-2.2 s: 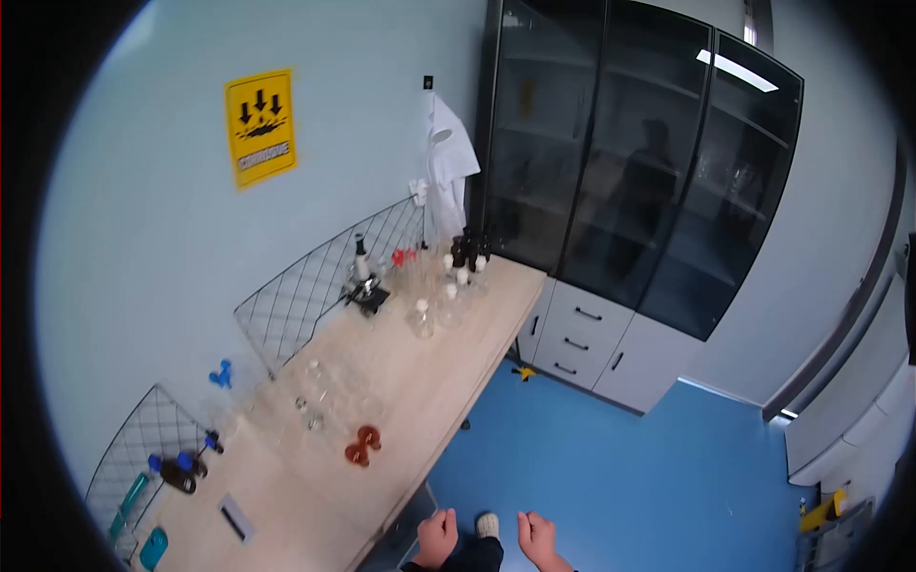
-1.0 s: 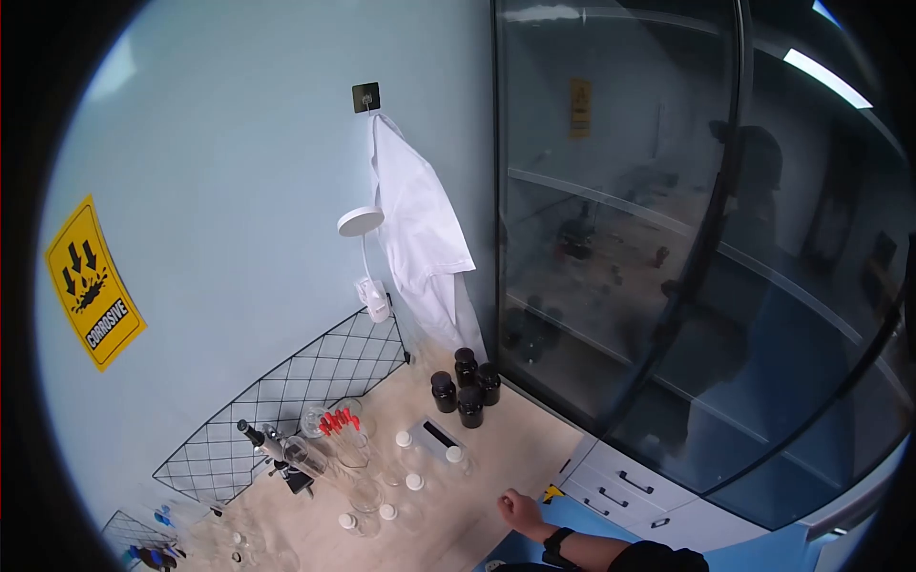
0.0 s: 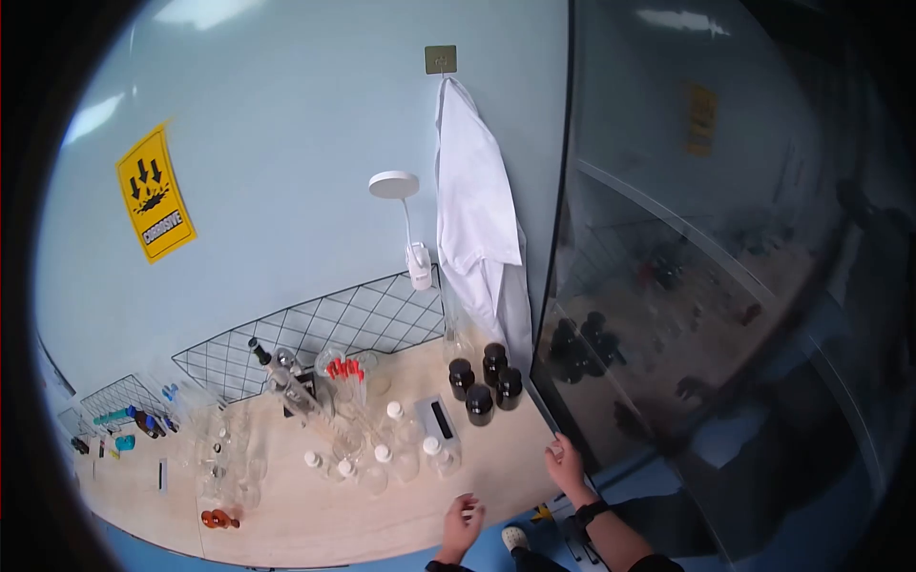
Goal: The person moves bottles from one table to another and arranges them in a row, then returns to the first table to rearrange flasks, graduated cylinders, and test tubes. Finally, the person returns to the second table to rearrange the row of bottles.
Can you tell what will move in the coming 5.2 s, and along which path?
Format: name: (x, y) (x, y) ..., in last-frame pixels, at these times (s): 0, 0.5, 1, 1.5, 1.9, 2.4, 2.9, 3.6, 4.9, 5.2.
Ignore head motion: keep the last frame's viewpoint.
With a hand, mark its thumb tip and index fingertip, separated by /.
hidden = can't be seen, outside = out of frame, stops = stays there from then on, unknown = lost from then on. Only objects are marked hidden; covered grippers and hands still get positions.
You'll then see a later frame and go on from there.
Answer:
dark brown glass bottle: (479, 405) (481, 410) (494, 435) (427, 564) outside hidden hidden hidden hidden hidden
dark brown glass bottle: (508, 388) (510, 391) (530, 410) (498, 563) outside hidden hidden hidden hidden hidden
left hand: (479, 508)/(469, 496) (499, 407)/(460, 406) (508, 435)/(481, 422) outside/(425, 546) outside unknown
right hand: (544, 452)/(555, 435) (501, 403)/(518, 380) (516, 423)/(529, 412) (471, 571)/(501, 551) outside unknown

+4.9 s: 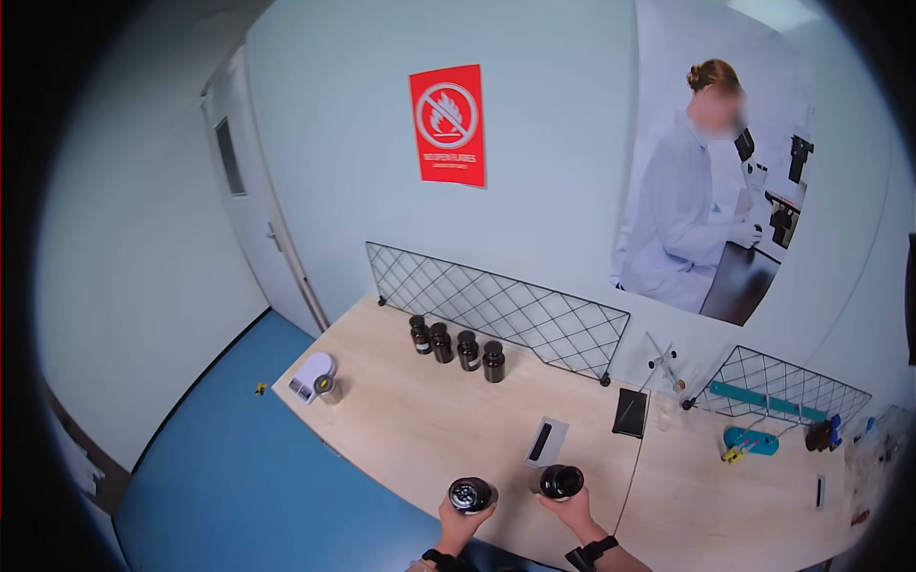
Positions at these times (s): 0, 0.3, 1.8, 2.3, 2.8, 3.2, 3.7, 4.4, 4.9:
dark brown glass bottle: (472, 496) (498, 419) (524, 371) stops
dark brown glass bottle: (558, 483) (565, 429) (552, 384) stops
left hand: (495, 504)/(474, 485) (512, 430)/(500, 411) (530, 391)/(511, 367) unknown
right hand: (538, 498)/(558, 474) (547, 437)/(568, 421) (531, 409)/(568, 402) unknown

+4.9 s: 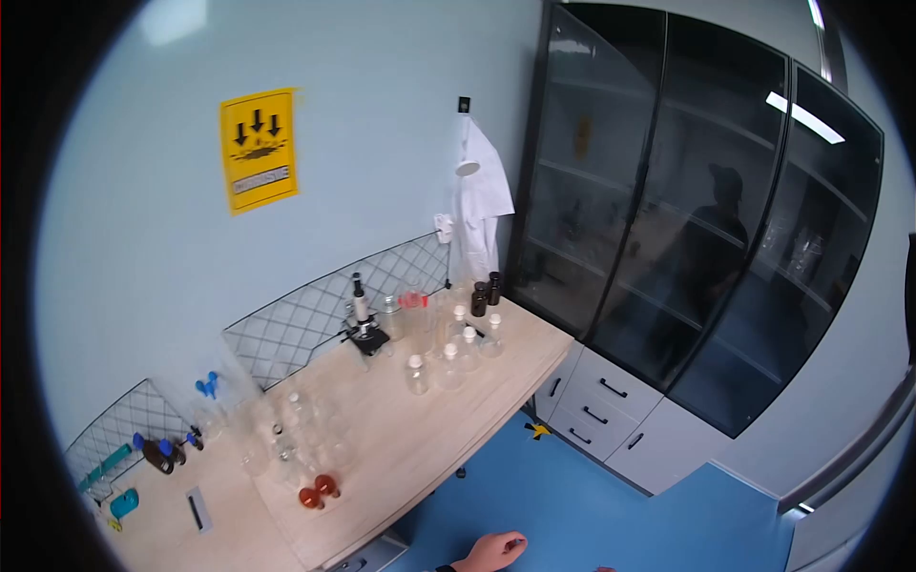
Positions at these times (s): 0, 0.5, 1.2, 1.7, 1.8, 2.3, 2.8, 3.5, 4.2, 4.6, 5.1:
dark brown glass bottle: (478, 299) (478, 299) (478, 299) (478, 299) (480, 298) (487, 300) (525, 276) (558, 462) hidden hidden hidden
dark brown glass bottle: (494, 289) (494, 289) (494, 289) (494, 286) (494, 286) (497, 288) (514, 268) (527, 396) outside hidden hidden
left hand: (526, 543)/(525, 542) (588, 420)/(586, 424) (542, 318)/(521, 318) (501, 297)/(479, 308) (494, 296)/(472, 308) (495, 298)/(477, 306) (532, 276)/(516, 276) (572, 446)/(541, 465) unknown
right hand: outside/(597, 571) (639, 451)/(639, 454) (545, 330)/(544, 327) (495, 301)/(497, 290) (491, 299)/(493, 289) (495, 303)/(496, 293) (512, 282)/(510, 272) (531, 419)/(512, 406) outside unknown

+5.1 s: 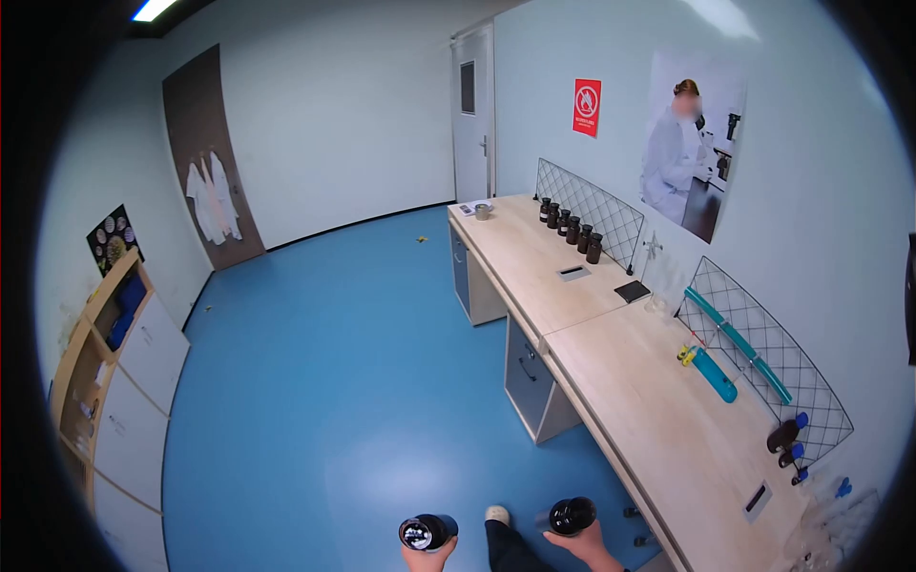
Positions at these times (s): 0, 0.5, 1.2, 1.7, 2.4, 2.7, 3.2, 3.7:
dark brown glass bottle: (428, 533) (388, 357) (405, 232) (451, 173) (505, 174) (519, 189) (526, 199) (530, 202)
dark brown glass bottle: (567, 518) (477, 286) (469, 202) (492, 171) (509, 173) (522, 181) (532, 186) (537, 187)
left hand: (455, 540)/(428, 524) (411, 362)/(387, 353) (416, 237)/(407, 230) (459, 177)/(454, 172) (502, 178)/(507, 174) (515, 192)/(521, 189) (523, 203)/(529, 199) (527, 206)/(532, 203)
right hand: (545, 537)/(561, 517) (467, 327)/(480, 317) (464, 231)/(474, 229) (488, 193)/(498, 192) (506, 192)/(518, 195) (517, 199)/(528, 203) (526, 204)/(539, 206) (530, 203)/(542, 207)

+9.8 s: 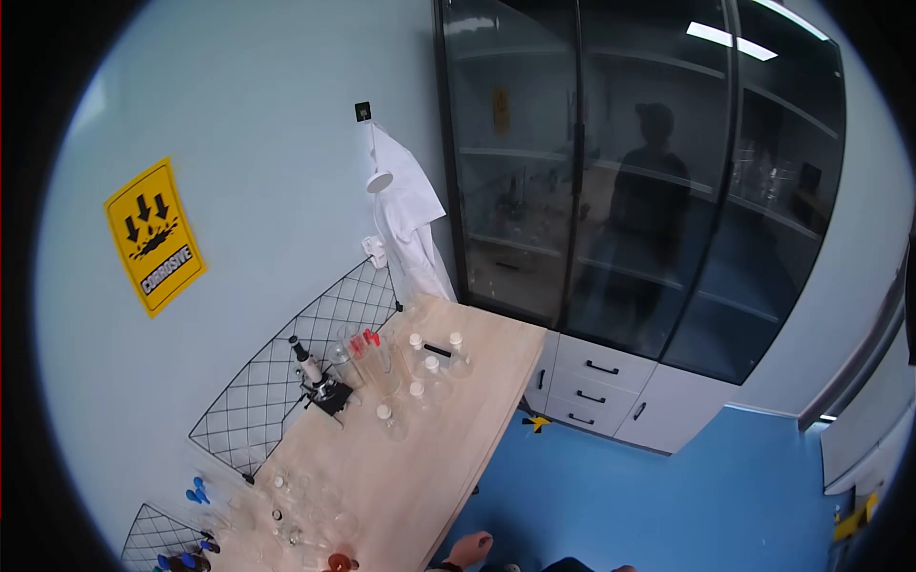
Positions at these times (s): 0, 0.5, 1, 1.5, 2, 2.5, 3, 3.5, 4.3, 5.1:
clear flask with white cap: (422, 400) (422, 400) (422, 400) (422, 400) (425, 403) (433, 412) (442, 423) (482, 473) outside hidden
clear flask with white cap: (435, 378) (435, 378) (435, 378) (435, 378) (439, 379) (453, 389) (466, 396) (473, 415) outside hidden

